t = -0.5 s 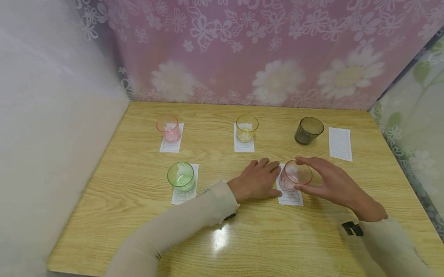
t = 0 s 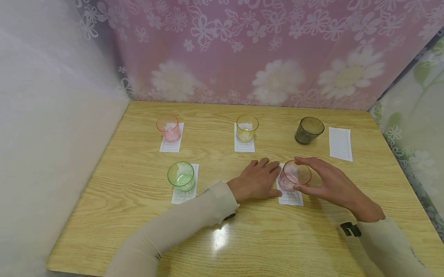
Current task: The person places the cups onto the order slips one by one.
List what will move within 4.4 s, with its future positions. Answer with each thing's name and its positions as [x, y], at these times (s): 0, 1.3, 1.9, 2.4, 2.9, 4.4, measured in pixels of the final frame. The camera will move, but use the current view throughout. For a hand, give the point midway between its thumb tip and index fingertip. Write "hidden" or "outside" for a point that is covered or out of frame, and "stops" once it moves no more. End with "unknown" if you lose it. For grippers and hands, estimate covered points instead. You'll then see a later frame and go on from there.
left hand: [284, 181] [280, 159] [289, 140] [301, 127] [306, 124] [317, 127]
right hand: [298, 173] [324, 155] [341, 142] [347, 136] [348, 135] [345, 142]

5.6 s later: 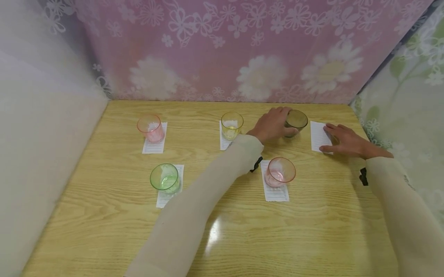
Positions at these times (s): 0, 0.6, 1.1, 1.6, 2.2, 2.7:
white paper order slip: [321, 137] [310, 137] [301, 138] [296, 141] stops
right hand: [326, 137] [315, 136] [304, 137] [300, 136] [298, 138] [298, 139]

